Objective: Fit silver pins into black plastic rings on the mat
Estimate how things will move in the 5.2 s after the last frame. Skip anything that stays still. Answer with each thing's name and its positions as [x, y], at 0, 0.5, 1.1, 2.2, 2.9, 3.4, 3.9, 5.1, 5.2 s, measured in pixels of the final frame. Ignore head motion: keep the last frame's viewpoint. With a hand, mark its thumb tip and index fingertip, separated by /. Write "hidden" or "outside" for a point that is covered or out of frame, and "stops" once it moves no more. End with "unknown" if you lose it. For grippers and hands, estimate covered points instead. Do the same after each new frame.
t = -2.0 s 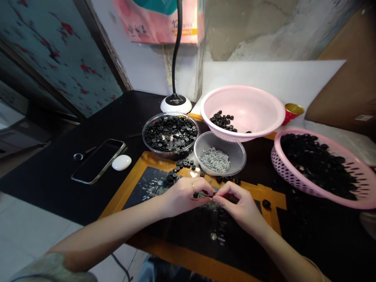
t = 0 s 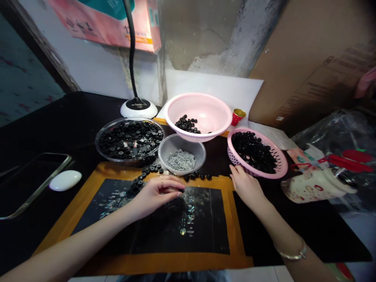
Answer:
black plastic ring: [182, 190] [179, 190] [182, 194] [182, 194] [183, 194] [183, 203] [186, 204] [182, 205] [185, 197]
black plastic ring: hidden [198, 179] [186, 194] [184, 193] [185, 194] [185, 203] [186, 204] [182, 205] [186, 197]
left hand: [181, 194]/[185, 190] [180, 197]/[180, 189] [180, 200]/[180, 193] [180, 199]/[179, 194] [180, 199]/[178, 195] [180, 201]/[182, 205] [188, 218]/[195, 190] [187, 217]/[197, 188] [177, 195]/[186, 184]
right hand: [233, 176]/[229, 170] [198, 184]/[198, 175] [185, 201]/[185, 191] [184, 202]/[185, 193] [186, 196]/[185, 191] [184, 207]/[178, 205] [184, 212]/[183, 202] [180, 213]/[181, 202] [185, 202]/[184, 196]

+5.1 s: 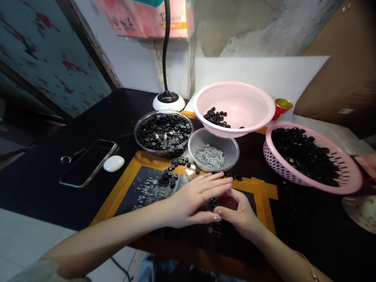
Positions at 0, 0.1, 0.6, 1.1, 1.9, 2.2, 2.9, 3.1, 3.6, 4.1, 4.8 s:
black plastic ring: [213, 204] [216, 195] hidden hidden hidden hidden hidden hidden hidden hidden hidden
black plastic ring: [213, 204] [216, 195] hidden hidden hidden hidden hidden hidden hidden hidden hidden
black plastic ring: hidden hidden [197, 172] [203, 181] [209, 190] [210, 195] [207, 184] [207, 185] [208, 186] [209, 186] [213, 194]
black plastic ring: hidden hidden hidden hidden hidden hidden hidden hidden [275, 190] [224, 189] [218, 192]
left hand: [220, 219]/[232, 189] [209, 193]/[217, 181] [199, 175]/[201, 170] [201, 184]/[207, 179] [209, 195]/[211, 190] [209, 198]/[212, 195] [208, 188]/[208, 182] [208, 190]/[209, 184] [207, 191]/[209, 186] [208, 191]/[210, 185] [210, 200]/[212, 192]
right hand: [211, 212]/[211, 200] [215, 201]/[214, 194] [216, 188]/[211, 186] [218, 191]/[214, 190] [217, 197]/[217, 192] [216, 198]/[215, 194] [282, 182]/[271, 180] [285, 193]/[279, 191] [277, 193]/[272, 189] [223, 195]/[225, 189] [219, 199]/[218, 187]

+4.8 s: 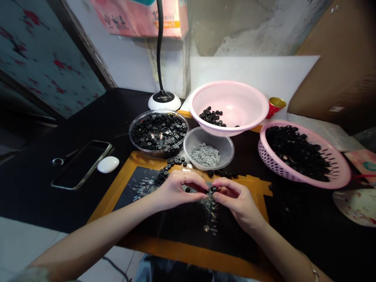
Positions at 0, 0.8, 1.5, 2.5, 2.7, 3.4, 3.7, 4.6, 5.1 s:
black plastic ring: [208, 193] [209, 192] [210, 192] [210, 195] [210, 195] [208, 198] [208, 201] hidden hidden
black plastic ring: [213, 190] [212, 191] [211, 192] [211, 195] [211, 195] [209, 198] [208, 201] hidden hidden
black plastic ring: hidden hidden hidden hidden hidden hidden hidden [188, 168] [197, 178]
left hand: [205, 198]/[208, 190] [205, 198]/[208, 190] [206, 195]/[207, 189] [206, 193]/[210, 191] [206, 195]/[210, 193] [219, 213]/[225, 186] [218, 213]/[226, 187] [190, 171]/[192, 168] [196, 181]/[203, 176]
right hand: [214, 197]/[214, 185] [213, 199]/[212, 187] [212, 199]/[212, 190] [211, 197]/[203, 193] [212, 194]/[204, 193] [209, 198]/[205, 201] [209, 202]/[205, 202] [210, 190]/[203, 185] [209, 190]/[205, 191]

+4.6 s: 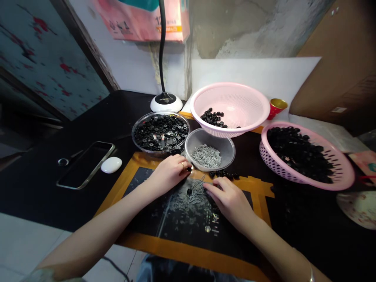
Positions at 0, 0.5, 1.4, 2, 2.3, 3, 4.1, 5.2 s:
black plastic ring: [190, 169] [198, 179] [204, 188] [205, 187] [207, 196] [207, 193] [206, 181] [211, 193]
black plastic ring: hidden hidden hidden hidden hidden hidden [274, 190] [215, 193]
left hand: [191, 172]/[193, 169] [198, 182]/[204, 177] [206, 194]/[213, 188] [206, 195]/[205, 186] [207, 202]/[209, 194] [206, 197]/[209, 192] [206, 186]/[208, 178] [209, 200]/[211, 190]
right hand: [212, 191]/[204, 186] [210, 191]/[206, 192] [211, 193]/[210, 194] [216, 193]/[215, 191] [214, 200]/[214, 201] [211, 198]/[211, 198] [278, 190]/[267, 186] [218, 198]/[214, 189]

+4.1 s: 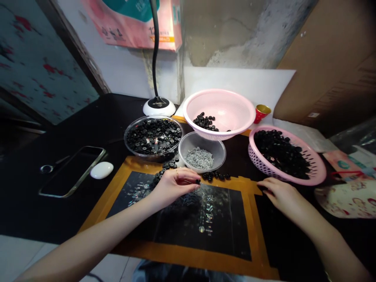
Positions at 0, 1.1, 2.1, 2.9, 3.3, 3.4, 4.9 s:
black plastic ring: [199, 183] [203, 193] [203, 196] [201, 197] [201, 198] [202, 198] hidden
black plastic ring: [261, 188] [208, 194] [205, 196] [202, 197] [203, 198] [203, 198] hidden
left hand: [199, 188]/[201, 180] [202, 200]/[204, 191] [201, 199]/[202, 196] [199, 195]/[200, 190] [201, 198]/[201, 194] [203, 200]/[203, 192] [173, 168]/[171, 168]
right hand: [265, 188]/[256, 185] [210, 198]/[206, 190] [205, 198]/[206, 192] [203, 200]/[199, 193] [202, 201]/[199, 200] [204, 201]/[200, 200] [204, 193]/[198, 191]

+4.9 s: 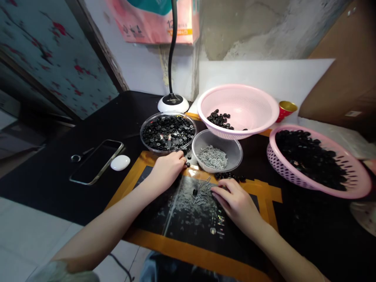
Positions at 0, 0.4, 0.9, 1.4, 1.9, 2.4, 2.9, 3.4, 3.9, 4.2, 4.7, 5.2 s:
black plastic ring: [187, 164] [197, 172] [199, 178] [209, 193] [210, 197] [214, 199] [214, 190] stops
black plastic ring: hidden hidden hidden hidden hidden hidden hidden hidden hidden hidden [323, 199] [230, 191]
bunch of black plastic rings: hidden hidden hidden hidden hidden hidden hidden hidden [278, 196] [275, 204] stops
left hand: [186, 165]/[184, 165] [199, 176]/[199, 174] [201, 180]/[206, 179] [213, 204]/[212, 193] [215, 208]/[213, 197] [215, 207]/[217, 200] [215, 196]/[214, 188] [215, 198]/[215, 190] [215, 197]/[214, 189] stops
right hand: [217, 194]/[211, 191] [215, 193]/[211, 194] [217, 196]/[213, 197] [219, 196]/[220, 196] [216, 201]/[217, 205] [215, 202]/[222, 200] [279, 207]/[272, 189] [313, 203]/[312, 189] [277, 203]/[279, 184] [302, 194]/[296, 191] [308, 192]/[311, 193] [230, 199]/[229, 186]

